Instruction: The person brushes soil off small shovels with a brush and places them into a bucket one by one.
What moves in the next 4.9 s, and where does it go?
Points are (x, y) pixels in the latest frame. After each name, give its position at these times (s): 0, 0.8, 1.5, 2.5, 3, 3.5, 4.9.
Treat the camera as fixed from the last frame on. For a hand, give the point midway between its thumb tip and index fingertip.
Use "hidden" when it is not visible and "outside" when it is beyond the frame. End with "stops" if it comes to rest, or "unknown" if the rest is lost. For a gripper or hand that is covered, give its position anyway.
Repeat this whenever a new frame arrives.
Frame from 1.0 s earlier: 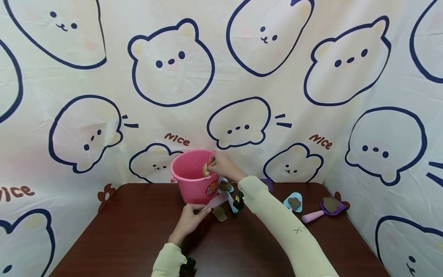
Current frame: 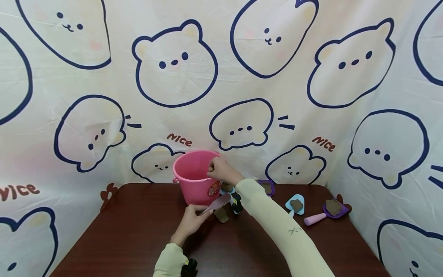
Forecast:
pink brush: (217, 204) (216, 205) (215, 204) (214, 203) (215, 201) (219, 198) (231, 204)
green shovel with wooden handle: (210, 169) (186, 176) stops
light blue shovel: (230, 192) (230, 192) (230, 192) (234, 196) (239, 195) (242, 200) (235, 208)
brown soil clump: (226, 188) (226, 188) (226, 188) (229, 190) (234, 189) (237, 194) (227, 198)
left hand: (208, 211) (208, 210) (206, 210) (205, 209) (206, 208) (211, 205) (222, 210)
right hand: (205, 174) (205, 165) (229, 186) (233, 204) (240, 203) (243, 205) (240, 213)

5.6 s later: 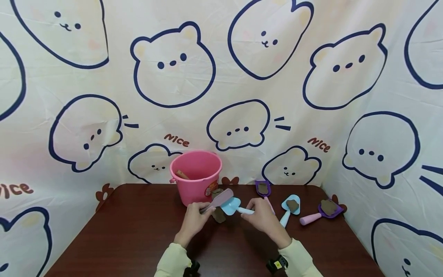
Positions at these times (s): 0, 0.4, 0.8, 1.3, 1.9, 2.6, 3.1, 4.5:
pink brush: (219, 200) (217, 200) (216, 199) (218, 198) (231, 203) (231, 205) (230, 204) (221, 199)
brown soil clump: (218, 193) hidden hidden hidden (234, 214) stops
left hand: (211, 207) (209, 206) (208, 205) (210, 203) (222, 208) (222, 210) (220, 210) (213, 207)

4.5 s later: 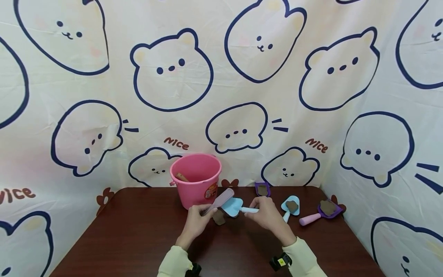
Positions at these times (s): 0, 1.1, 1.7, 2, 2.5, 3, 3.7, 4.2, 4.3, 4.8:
pink brush: (220, 201) (230, 204) (228, 204) (224, 203) (218, 201) (215, 200) (213, 198) (218, 197) (220, 198) (230, 200)
left hand: (212, 208) (222, 212) (218, 211) (215, 210) (210, 210) (206, 209) (205, 208) (211, 206) (213, 206) (221, 209)

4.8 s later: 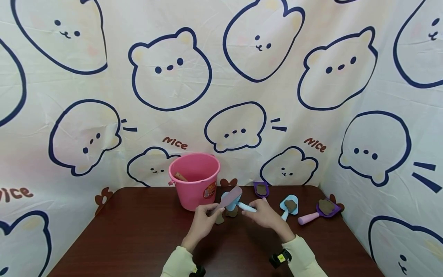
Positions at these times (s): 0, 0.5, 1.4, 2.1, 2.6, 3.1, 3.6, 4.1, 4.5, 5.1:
pink brush: (228, 199) (230, 200) (218, 197) (214, 196) (224, 197) (227, 198) (222, 196) (213, 196) (215, 196) (228, 198)
left hand: (220, 208) (222, 209) (211, 205) (206, 204) (215, 204) (218, 205) (213, 204) (206, 205) (206, 204) (219, 205)

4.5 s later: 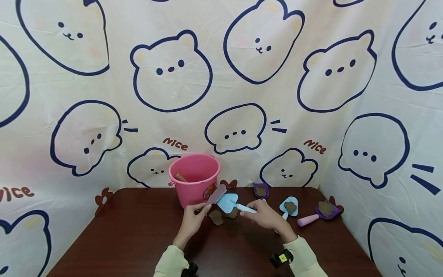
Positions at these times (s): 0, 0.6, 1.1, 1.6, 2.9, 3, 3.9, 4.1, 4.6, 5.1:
pink brush: (215, 197) (228, 199) (227, 200) (220, 198) (211, 199) (211, 199) (213, 201) stops
light blue shovel: (233, 205) (234, 205) (234, 204) (235, 204) (236, 187) (232, 180) (208, 169) stops
left hand: (206, 205) (219, 206) (218, 207) (212, 206) (204, 207) (204, 207) (206, 209) stops
right hand: (238, 216) (238, 216) (239, 216) (239, 216) (240, 200) (236, 193) (208, 171) (204, 173) (201, 171) (200, 173)

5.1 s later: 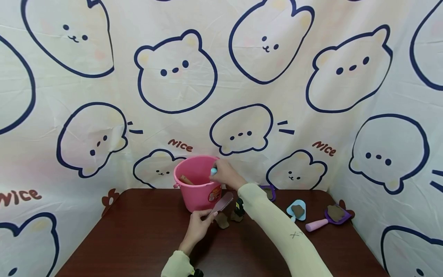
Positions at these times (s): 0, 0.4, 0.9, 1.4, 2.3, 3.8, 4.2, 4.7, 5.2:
pink brush: (221, 205) (221, 205) (220, 205) (220, 204) (220, 204) (226, 205) (231, 206) stops
light blue shovel: (213, 172) (185, 182) stops
purple shovel with pink handle: (269, 194) (269, 194) (269, 194) (269, 194) (269, 200) (247, 212) (242, 218) (237, 219) (238, 220)
left hand: (213, 214) (213, 214) (213, 213) (212, 212) (212, 213) (217, 211) (222, 213) stops
right hand: (205, 176) (205, 174) (230, 171) (260, 194) (266, 209) (252, 216) (247, 220) stops

